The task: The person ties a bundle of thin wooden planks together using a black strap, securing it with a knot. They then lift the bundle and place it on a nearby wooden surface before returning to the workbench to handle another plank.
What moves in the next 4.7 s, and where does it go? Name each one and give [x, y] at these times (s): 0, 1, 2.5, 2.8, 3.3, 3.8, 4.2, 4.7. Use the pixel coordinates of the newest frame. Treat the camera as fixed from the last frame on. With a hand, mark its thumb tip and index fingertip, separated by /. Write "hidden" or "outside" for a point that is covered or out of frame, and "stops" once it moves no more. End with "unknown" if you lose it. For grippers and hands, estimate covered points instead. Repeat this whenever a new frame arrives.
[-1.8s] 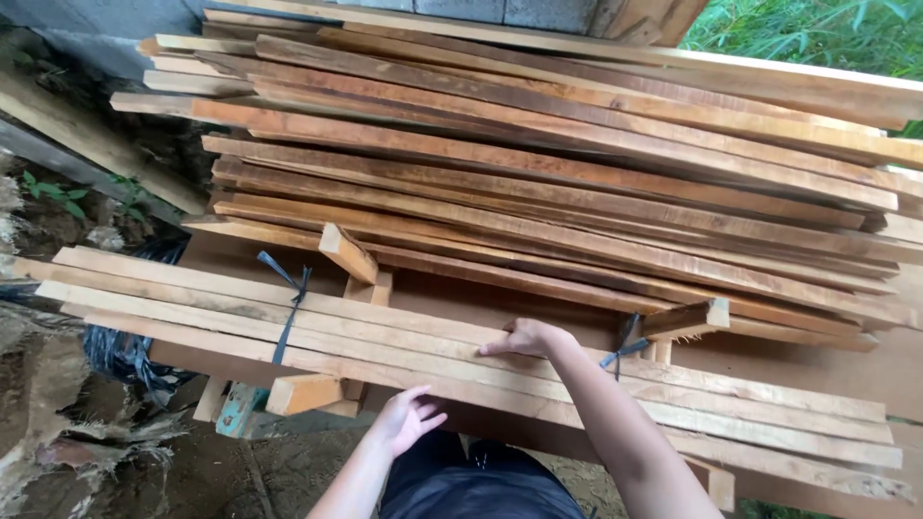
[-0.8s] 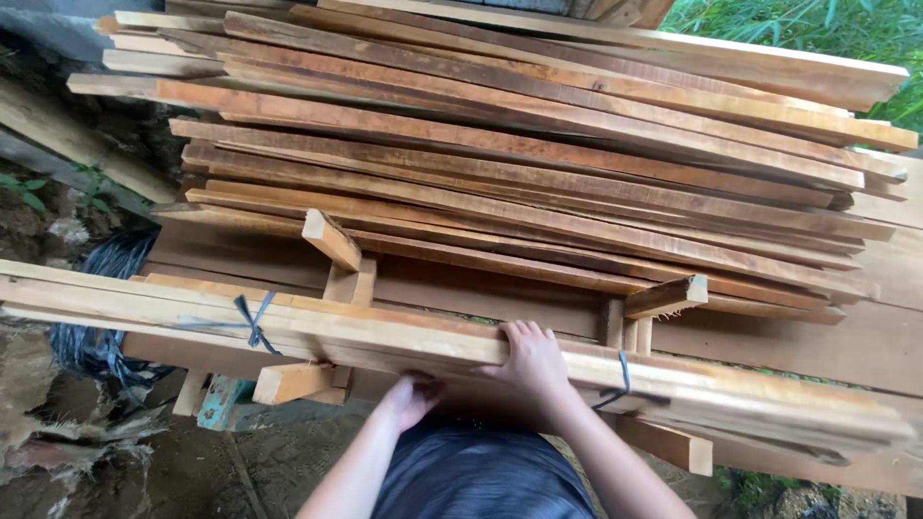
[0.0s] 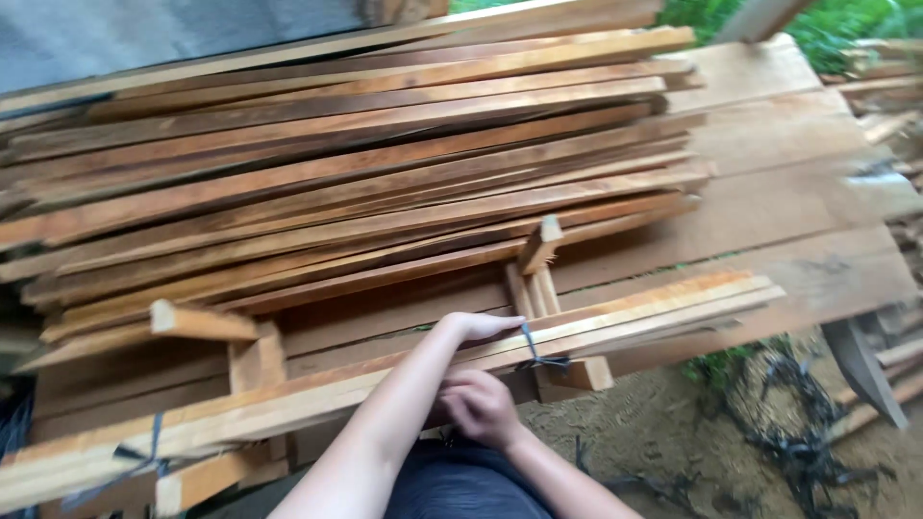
tied bundle of thin wooden planks: [397, 386] [403, 385] [331, 394] [278, 405] [236, 425] [222, 427] [217, 433] [291, 403]
left hand: [522, 319]/[513, 329] [547, 336]/[518, 340] [276, 482]/[291, 464] [111, 508]/[186, 480] [60, 498]/[142, 461] [11, 518]/[106, 459] [12, 514]/[111, 465] [251, 497]/[271, 491]
right hand: [448, 400]/[444, 397] [561, 322]/[519, 329] [252, 414]/[275, 386] [153, 429]/[205, 410] [157, 413]/[195, 407] [150, 409]/[199, 406] [135, 419]/[171, 407] [259, 400]/[293, 375]

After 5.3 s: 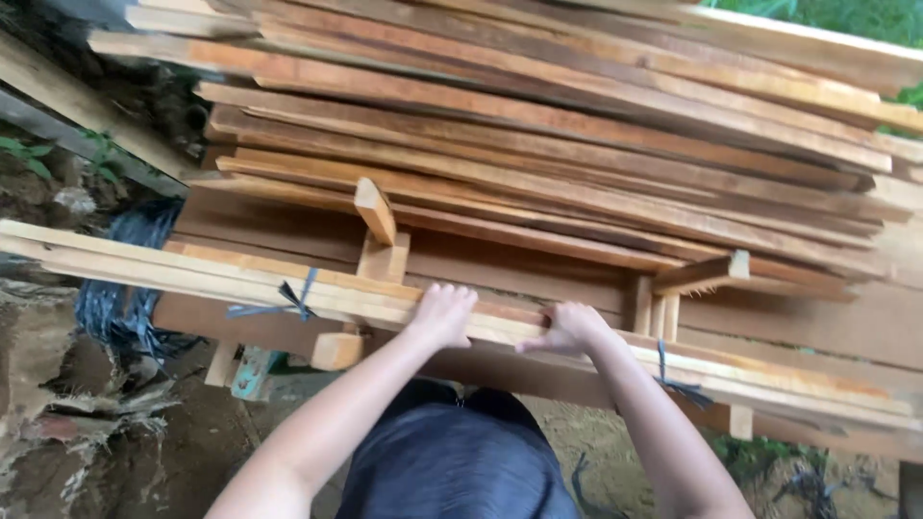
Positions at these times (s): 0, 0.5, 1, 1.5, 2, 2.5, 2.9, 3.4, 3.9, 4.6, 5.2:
tied bundle of thin wooden planks: [469, 321] [494, 323] [474, 315] [476, 330] [489, 311] [494, 320] [512, 326] [528, 328] [529, 326] [528, 326] [472, 310]
left hand: [463, 344]/[470, 297] [461, 339]/[476, 294] [478, 350]/[480, 352] [452, 299]/[462, 330] [472, 303]/[474, 321] [498, 352]/[483, 380] [622, 325]/[607, 307] [645, 348]/[616, 318] [642, 353]/[612, 327] [637, 343]/[641, 310] [357, 378]/[367, 374]
right hand: [519, 350]/[545, 331] [523, 326]/[536, 326] [498, 290]/[517, 299] [501, 307]/[508, 318] [501, 317]/[534, 281] [508, 324]/[528, 289] [646, 393]/[627, 392] [685, 357]/[641, 361] [693, 357]/[652, 357] [704, 360]/[652, 365] [445, 310]/[456, 280]

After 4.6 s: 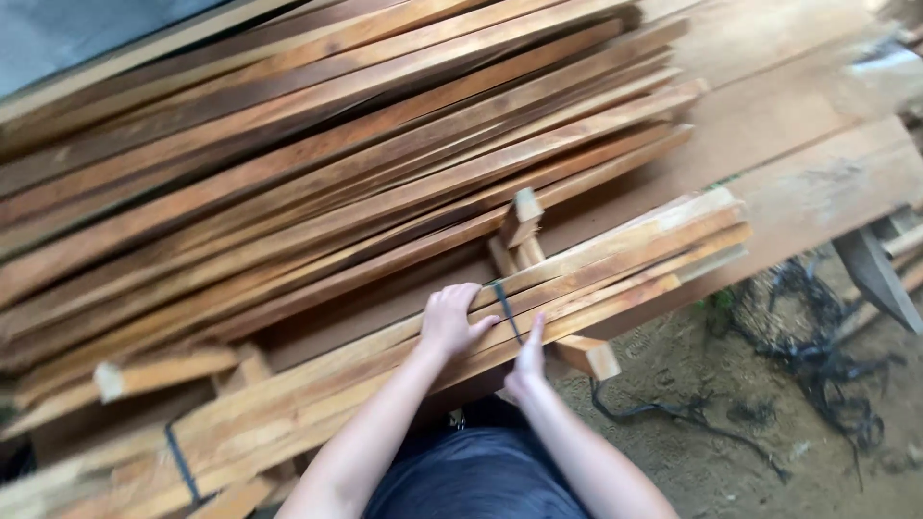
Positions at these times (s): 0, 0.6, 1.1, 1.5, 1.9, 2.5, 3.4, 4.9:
tied bundle of thin wooden planks: [375, 382] [304, 411] [246, 442] [185, 470] [180, 468] [198, 457] [341, 399] [357, 435]
left hand: [493, 322]/[482, 288] outside/[282, 506] [100, 504]/[158, 501] [109, 500]/[164, 501] [62, 506]/[137, 518] [98, 504]/[166, 502] [371, 417]/[384, 409] [423, 482]/[434, 479]
right hand: [546, 306]/[526, 325] [271, 434]/[278, 389] [126, 462]/[155, 428] [62, 515]/[140, 453] [104, 492]/[165, 438] [112, 466]/[116, 437] [360, 385]/[389, 352] [406, 437]/[391, 384]

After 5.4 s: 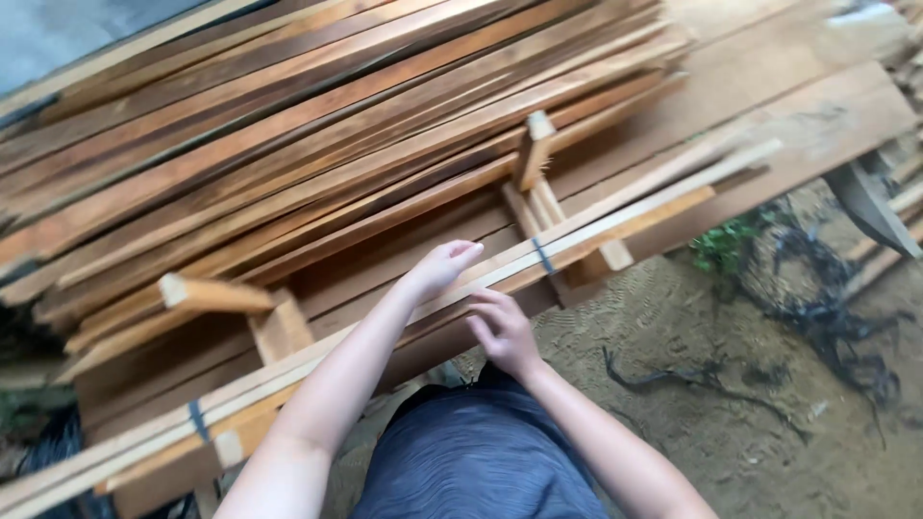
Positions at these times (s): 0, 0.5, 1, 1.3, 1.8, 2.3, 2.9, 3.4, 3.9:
tied bundle of thin wooden planks: [404, 320] [432, 300] [436, 293] [428, 301] [404, 313] [339, 350] [237, 401] [227, 412] [264, 397]
left hand: [482, 251]/[479, 251] [558, 206]/[531, 229] [558, 208]/[529, 230] [544, 214]/[523, 232] [513, 262]/[507, 242] [357, 394]/[363, 389] [27, 518]/[124, 468] [39, 518]/[105, 474] [155, 483]/[188, 461]
right hand: [470, 319]/[468, 309] [554, 238]/[541, 262] [561, 221]/[540, 248] [551, 222]/[539, 252] [510, 304]/[515, 304] [327, 340]/[328, 322] [75, 460]/[127, 444] [137, 438]/[193, 423] [159, 417]/[181, 398]

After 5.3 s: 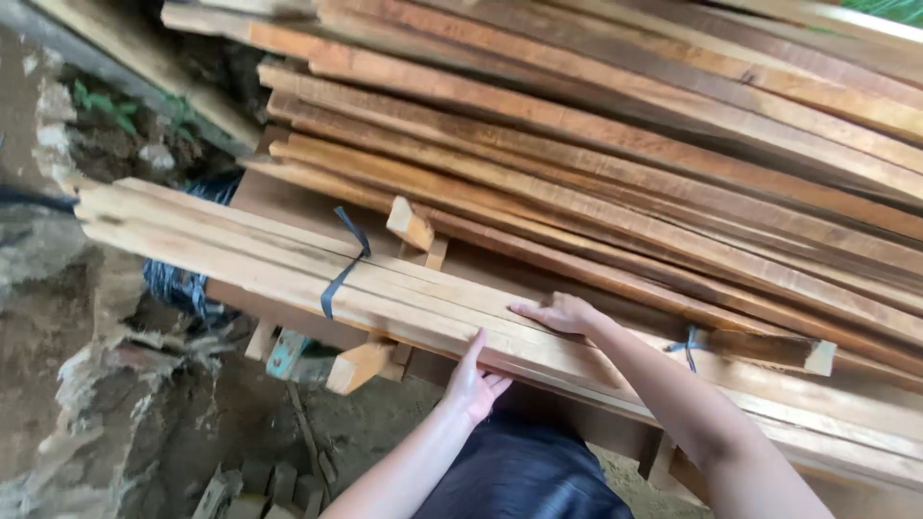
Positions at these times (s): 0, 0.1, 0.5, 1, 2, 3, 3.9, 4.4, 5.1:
tied bundle of thin wooden planks: [490, 327] [494, 324] [501, 331] [522, 349] [555, 358] [581, 367] [523, 344] [517, 344] [473, 324]
left hand: [484, 326]/[489, 346] [491, 321]/[490, 339] [482, 328]/[491, 339] [580, 400]/[572, 397] [668, 384]/[637, 353] [716, 370]/[661, 360] [522, 390]/[531, 334] [488, 372]/[520, 327] [318, 368]/[329, 361]
right hand: [510, 309]/[538, 323] [514, 308]/[541, 315] [515, 313]/[542, 310] [644, 428]/[621, 428] [784, 423]/[705, 421] [796, 420]/[714, 420] [676, 418]/[634, 420] [554, 379]/[566, 329] [338, 286]/[358, 246]

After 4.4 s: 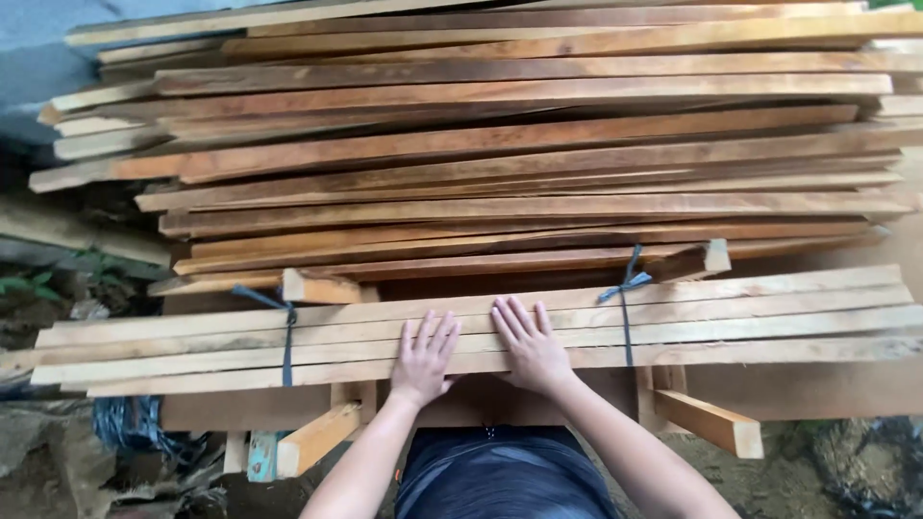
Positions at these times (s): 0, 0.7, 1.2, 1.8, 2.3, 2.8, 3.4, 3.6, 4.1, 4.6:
tied bundle of thin wooden planks: [461, 339] [411, 335] [365, 340] [369, 344] [426, 324] [456, 329] [453, 334] [446, 335] stops
left hand: [450, 375]/[457, 322] [286, 431]/[296, 421] [257, 351]/[271, 368] [264, 348]/[268, 369] [342, 424]/[357, 433] [394, 333]/[401, 337] [377, 350]/[391, 354] [376, 350]/[380, 356] [371, 331]/[388, 353] [361, 338]/[382, 355]
right hand: [505, 359]/[496, 309] [276, 346]/[284, 302] [224, 348]/[275, 320] [240, 346]/[247, 312] [454, 297]/[470, 268] [484, 309]/[517, 299] [504, 321]/[525, 293] [504, 322]/[526, 296] [505, 314]/[514, 281] [489, 348]/[494, 288]

